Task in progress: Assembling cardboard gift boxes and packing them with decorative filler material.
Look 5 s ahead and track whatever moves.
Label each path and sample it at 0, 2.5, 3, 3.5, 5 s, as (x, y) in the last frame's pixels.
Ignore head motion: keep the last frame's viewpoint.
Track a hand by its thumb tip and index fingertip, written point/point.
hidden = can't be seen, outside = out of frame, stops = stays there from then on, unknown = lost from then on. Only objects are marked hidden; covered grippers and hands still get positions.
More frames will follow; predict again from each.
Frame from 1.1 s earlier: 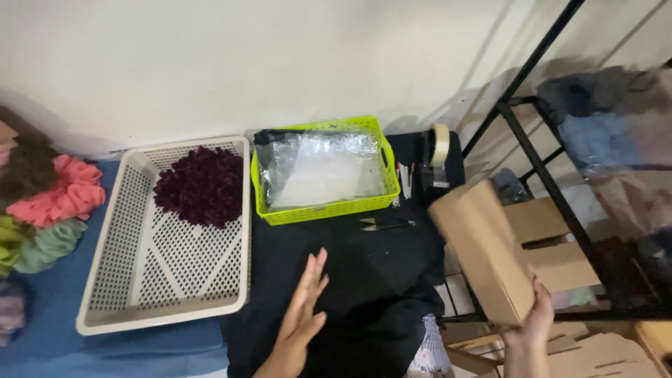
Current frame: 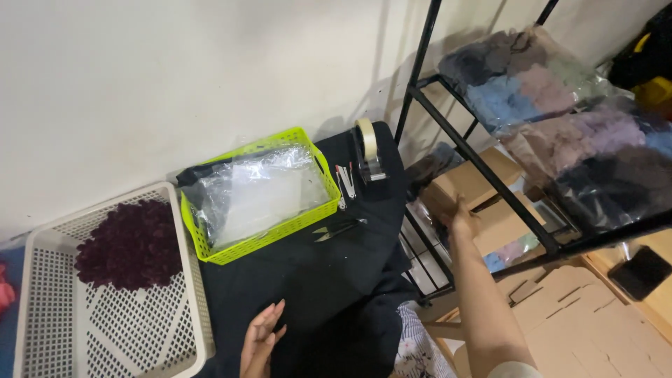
closed brown cardboard box: (470, 181) (437, 241) stops
foldable brown cardboard gift box: (578, 328) (578, 328) (474, 303) (405, 286) (271, 299)
left hand: (271, 331)/(273, 307) (170, 326)/(164, 315) (205, 365)/(201, 343) outside/(296, 325) outside/(237, 365)

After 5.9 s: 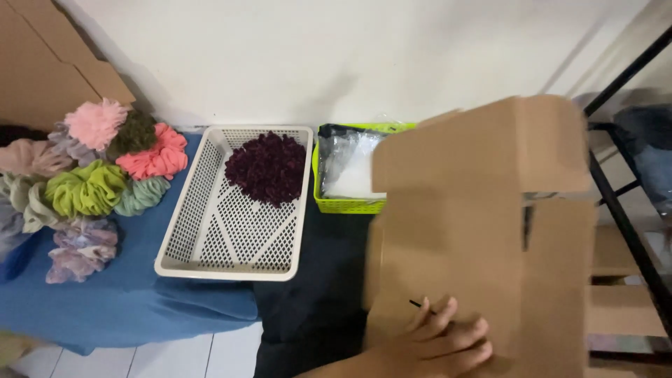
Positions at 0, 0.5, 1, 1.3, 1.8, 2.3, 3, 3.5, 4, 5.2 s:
foldable brown cardboard gift box: (462, 257) (428, 266) (405, 280) (398, 275) (398, 277) (459, 243) (432, 260) (388, 253) stops
left hand: (457, 377)/(480, 348) (335, 284)/(318, 251) (338, 293)/(330, 264) (335, 290)/(337, 266) (336, 289)/(332, 260) (333, 264)/(320, 240) (385, 310)/(374, 270) (343, 283)/(346, 270) (324, 330)/(290, 251) (338, 290)/(341, 270)
right hand: (447, 344)/(451, 323) (470, 336)/(476, 324) (508, 356)/(506, 283) (466, 299)/(477, 268) (471, 299)/(475, 278) (544, 303)/(552, 296) (400, 304)/(375, 269) (464, 327)/(488, 290) (448, 312)/(445, 295) (431, 327)/(414, 297)

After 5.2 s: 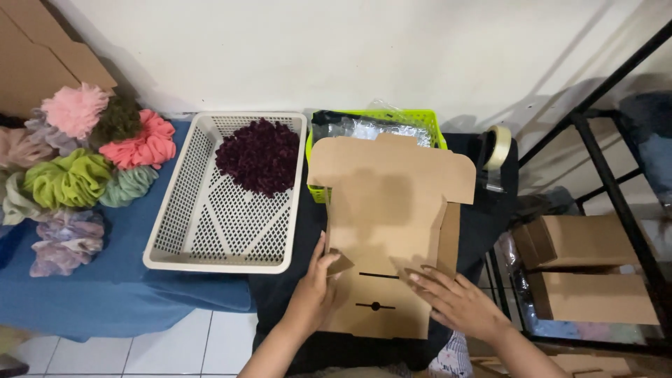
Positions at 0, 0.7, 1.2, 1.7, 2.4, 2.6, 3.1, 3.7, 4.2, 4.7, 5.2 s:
foldable brown cardboard gift box: (383, 244) (373, 235) (371, 232) (370, 231) (372, 232) (372, 233) (375, 232) (372, 235) (377, 241) (380, 275) (380, 282)
left hand: (337, 278)/(339, 258) (338, 299)/(347, 265) (334, 270)/(330, 256) (334, 267)/(342, 261) (342, 270)/(348, 277) (340, 275)/(348, 278) (357, 269)/(360, 268) (369, 289)/(367, 246) (323, 223)/(313, 197) (332, 254)/(330, 255) (345, 263)/(338, 263)
right hand: (430, 313)/(413, 285) (438, 281)/(434, 276) (428, 270)/(436, 258) (399, 281)/(412, 264) (390, 275)/(396, 264) (393, 275)/(396, 274) (375, 275)/(375, 275) (411, 233)/(427, 217) (443, 228)/(450, 211) (434, 255)/(433, 252) (439, 279)/(445, 260)

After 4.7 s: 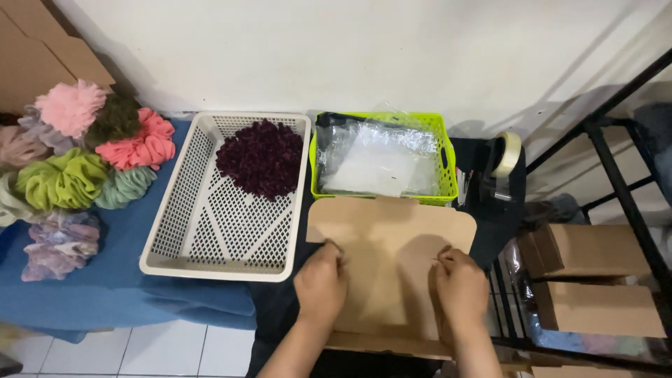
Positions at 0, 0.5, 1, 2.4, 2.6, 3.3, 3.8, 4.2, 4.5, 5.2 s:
foldable brown cardboard gift box: (388, 289) (388, 295) (389, 298) (389, 242) stops
dark burgundy ruffled fabric bundle: (260, 159) (260, 159) (260, 159) (260, 159) (260, 159) (268, 146) (412, 250) (409, 245) (396, 255) (391, 252)
left hand: (336, 262)/(334, 263) (349, 271)/(341, 271) (351, 273)/(347, 272) (329, 220)/(327, 218) (324, 236)/(307, 218) (268, 161)/(267, 153) (356, 252)/(369, 240) (367, 254)/(389, 203) (352, 267)/(377, 232) (370, 257)/(376, 246)
right hand: (440, 264)/(440, 262) (446, 290)/(452, 270) (432, 304)/(428, 293) (458, 210)/(454, 227) (478, 221)/(459, 234) (515, 264)/(498, 267) (432, 289)/(465, 205) (423, 262)/(431, 210) (433, 268)/(410, 220) (417, 252)/(402, 247)

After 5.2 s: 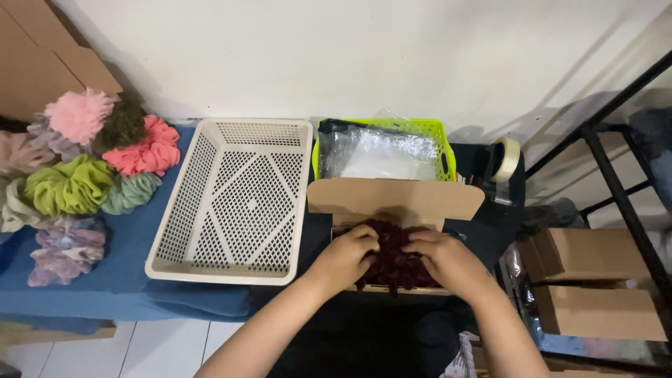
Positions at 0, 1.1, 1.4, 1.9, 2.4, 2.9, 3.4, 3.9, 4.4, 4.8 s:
foldable brown cardboard gift box: (392, 244) (392, 244) (395, 243) (395, 244) (397, 245) (395, 248) (395, 255) stops
left hand: (373, 261)/(378, 250) (376, 270)/(387, 248) (335, 221)/(338, 204) (321, 226)/(326, 217) (336, 231)/(332, 196) (334, 240)/(333, 198) (335, 255)/(336, 220) (341, 271)/(327, 223) (332, 266)/(333, 239) (334, 276)/(334, 256)
right hand: (419, 255)/(404, 251) (410, 257)/(394, 249) (472, 220)/(478, 214) (459, 226)/(467, 220) (454, 237)/(475, 205) (453, 239)/(474, 204) (458, 235)/(467, 225) (465, 242)/(458, 235) (467, 243)/(459, 236) (460, 264)/(452, 255)

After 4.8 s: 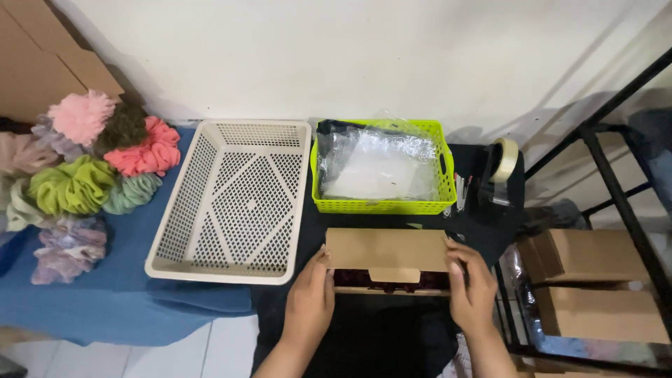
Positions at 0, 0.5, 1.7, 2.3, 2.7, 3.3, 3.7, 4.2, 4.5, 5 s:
left hand: (331, 276)/(331, 256) (369, 293)/(342, 268) (361, 268)/(369, 237) (377, 285)/(386, 251) (374, 283)/(389, 254) (375, 286)/(390, 254) (375, 286)/(390, 255) (374, 287)/(390, 257) (375, 291)/(390, 259) (365, 288)/(381, 276)
right hand: (455, 265)/(448, 256) (421, 294)/(444, 256) (416, 267)/(408, 244) (397, 286)/(389, 253) (397, 287)/(388, 253) (400, 288)/(389, 254) (400, 288)/(389, 254) (401, 288)/(389, 255) (395, 293)/(394, 258) (385, 292)/(394, 268)

